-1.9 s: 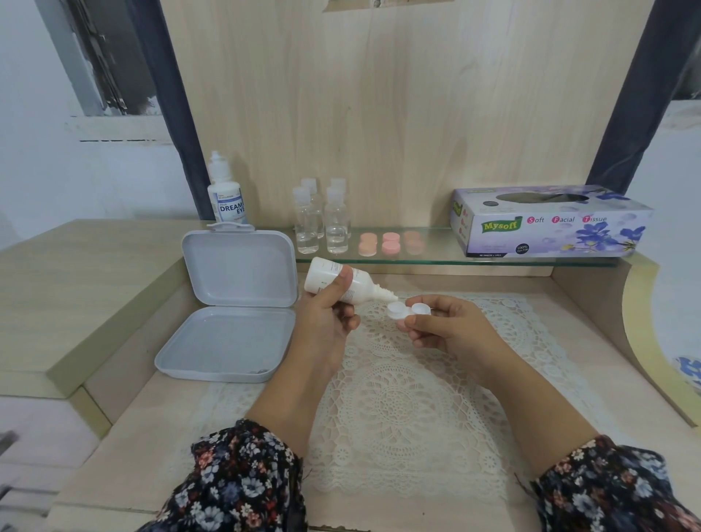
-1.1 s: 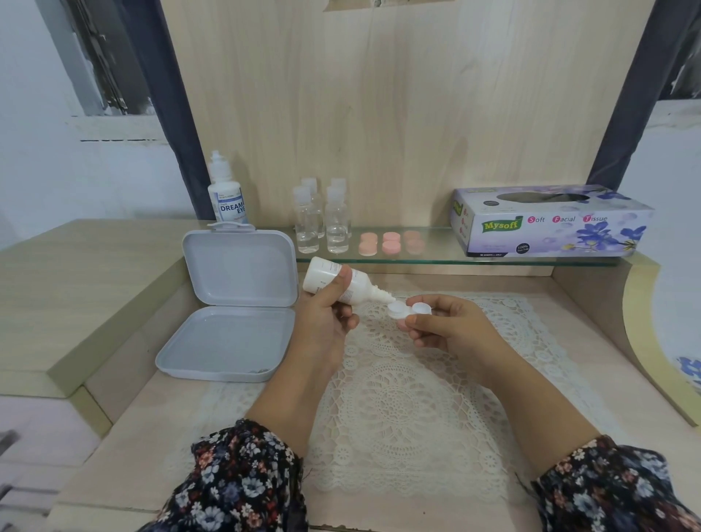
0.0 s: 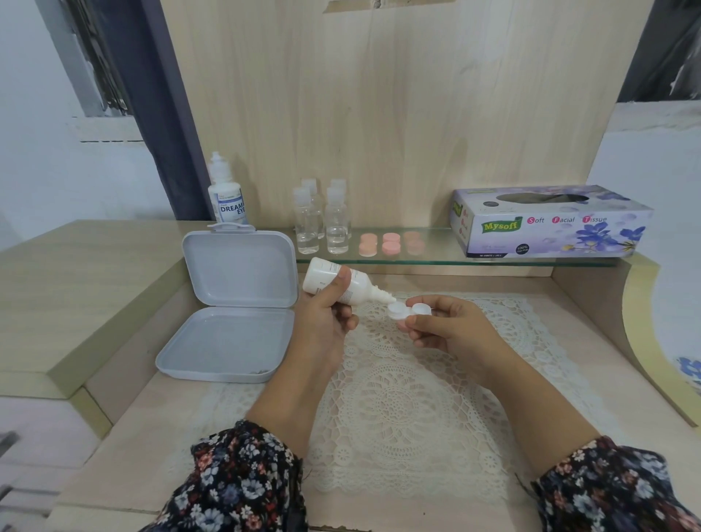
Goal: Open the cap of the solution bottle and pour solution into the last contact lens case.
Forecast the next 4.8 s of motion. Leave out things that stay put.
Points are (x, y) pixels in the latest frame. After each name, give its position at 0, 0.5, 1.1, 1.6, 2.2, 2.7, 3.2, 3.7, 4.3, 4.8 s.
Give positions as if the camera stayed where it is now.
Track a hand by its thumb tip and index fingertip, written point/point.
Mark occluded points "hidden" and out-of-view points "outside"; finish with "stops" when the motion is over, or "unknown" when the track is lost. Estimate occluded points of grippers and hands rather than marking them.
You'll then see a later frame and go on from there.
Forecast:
white solution bottle: (341, 282) (351, 285) (360, 285) stops
left hand: (351, 271)/(348, 277) (359, 271)/(360, 278) (373, 278)/(371, 280) stops

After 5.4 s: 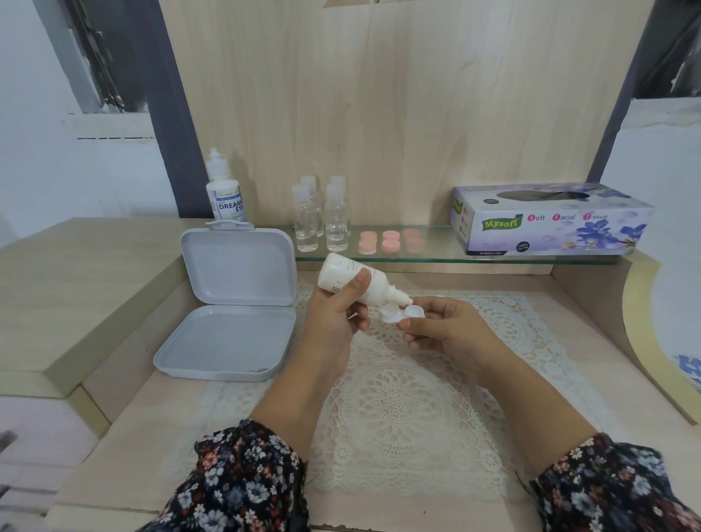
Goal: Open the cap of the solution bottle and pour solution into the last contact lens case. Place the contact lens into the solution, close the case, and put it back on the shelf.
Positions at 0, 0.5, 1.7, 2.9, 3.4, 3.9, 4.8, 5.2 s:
white solution bottle: (357, 281) (358, 281) (336, 287) (333, 289) (343, 291) (342, 294) (355, 293) (360, 291)
small white bottle cap: hidden hidden hidden (438, 302) (438, 302) (428, 298) (407, 291) (407, 293)
white contact lens case base: (402, 314) (402, 313) (405, 311) (405, 340) (413, 343) stops
left hand: (370, 273)/(367, 276) (372, 276)/(371, 278) (334, 266)/(346, 281) (329, 268)/(342, 283) (338, 270)/(347, 282) (328, 271)/(348, 288) (349, 272)/(365, 288) (358, 271)/(368, 285)
right hand: (401, 328)/(399, 308) (400, 327)/(398, 308) (401, 324)/(400, 308) (401, 353)/(403, 337) (420, 311)/(424, 315) (443, 309)/(429, 299) (410, 304)/(406, 286) (413, 288)/(410, 283)

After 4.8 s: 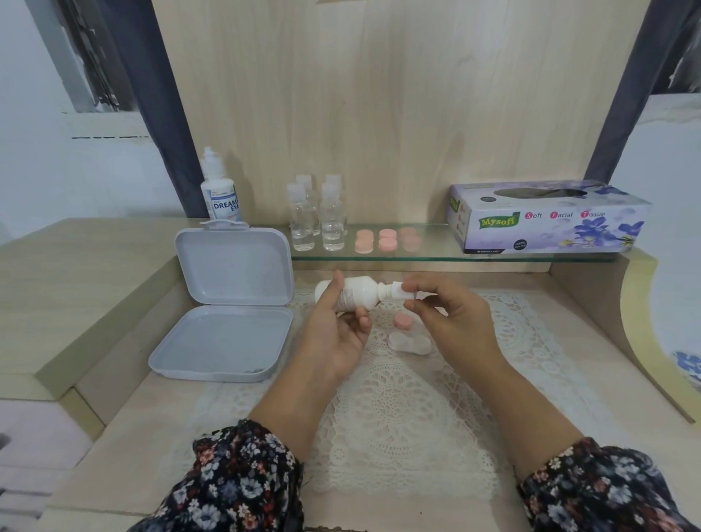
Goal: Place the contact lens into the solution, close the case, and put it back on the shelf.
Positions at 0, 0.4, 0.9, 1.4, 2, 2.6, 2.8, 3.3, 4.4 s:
small white bottle cap: (403, 291) (403, 292) (401, 292) (411, 282) (367, 239) (341, 260) stops
pink lens case lid: (402, 320) (402, 320) (402, 320) (402, 320) (402, 320) (402, 320) (402, 320) (402, 321) (400, 335)
left hand: (346, 271)/(361, 287) (354, 270)/(365, 285) (353, 270)/(364, 285) (366, 274)/(363, 280) (376, 291)/(362, 272) (369, 298)/(341, 281) (365, 284)/(331, 264) (374, 335)/(408, 308) (400, 328)/(408, 316)
right hand: (406, 303)/(402, 285) (410, 287)/(406, 282) (414, 286)/(407, 302) (418, 282)/(413, 295) (436, 286)/(431, 281) (410, 362)/(416, 340) (412, 357)/(416, 341) (416, 354)/(417, 343) (415, 352)/(416, 340)

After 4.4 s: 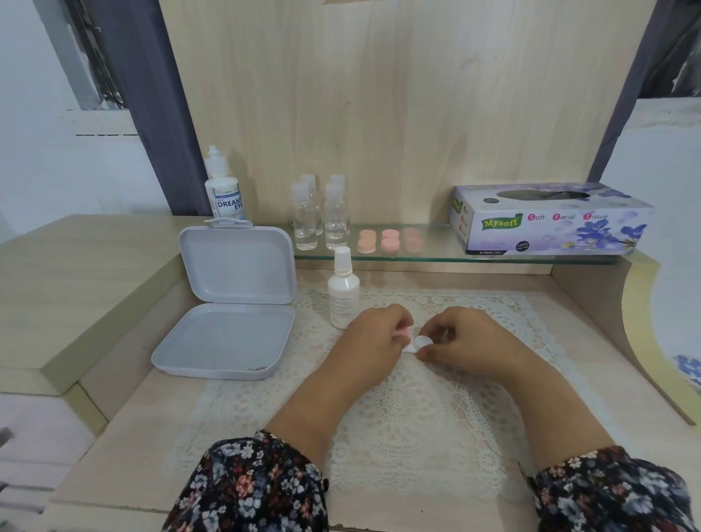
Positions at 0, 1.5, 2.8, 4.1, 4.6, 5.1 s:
pink lens case lid: hidden hidden hidden (430, 330) (423, 341) (423, 342)
left hand: (402, 328)/(410, 316) (409, 336)/(410, 324) (405, 343)/(410, 323) stops
right hand: (417, 352)/(418, 340) (417, 354)/(418, 343) (417, 353)/(417, 341) (427, 335)/(419, 325) (423, 348)/(410, 337) (421, 348)/(409, 335)

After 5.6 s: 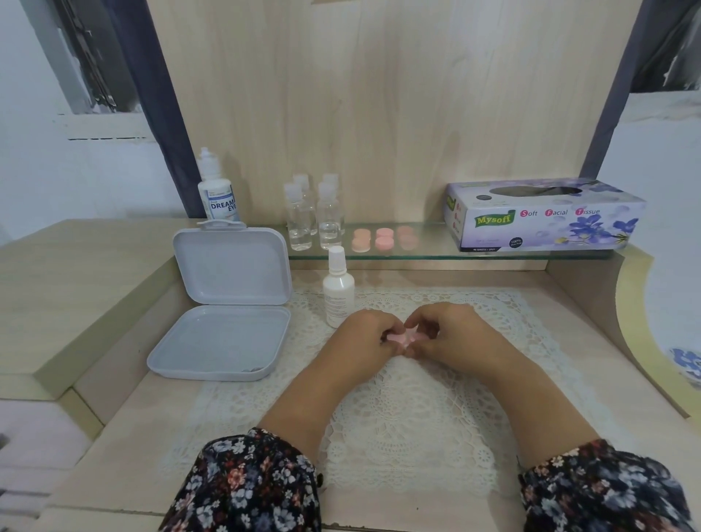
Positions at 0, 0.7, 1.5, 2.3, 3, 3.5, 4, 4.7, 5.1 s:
white contact lens case base: (407, 343) (407, 344) (407, 344) (406, 342) (406, 341) (408, 337) (432, 279) (433, 240) (430, 239)
pink lens case lid: (396, 338) (396, 338) (396, 338) (395, 336) (395, 335) (397, 329) (423, 269) (431, 232) (429, 232)
pink lens case lid: (417, 338) (417, 340) (418, 339) (417, 337) (417, 336) (419, 335) (442, 278) (436, 242) (433, 242)
left hand: (402, 340)/(406, 326) (401, 342)/(403, 327) (402, 342)/(404, 326) (402, 341)/(404, 327) (400, 339)/(402, 320) (397, 331)/(398, 313) (383, 317)/(387, 324) (380, 318)/(386, 323) (396, 295)/(403, 253)
right hand: (404, 350)/(405, 329) (412, 354)/(413, 305) (409, 349)/(407, 310) (411, 341)/(401, 313) (414, 345)/(405, 326) (413, 340)/(413, 333) (438, 286)/(437, 282) (432, 244)/(444, 248) (448, 262)/(431, 238)

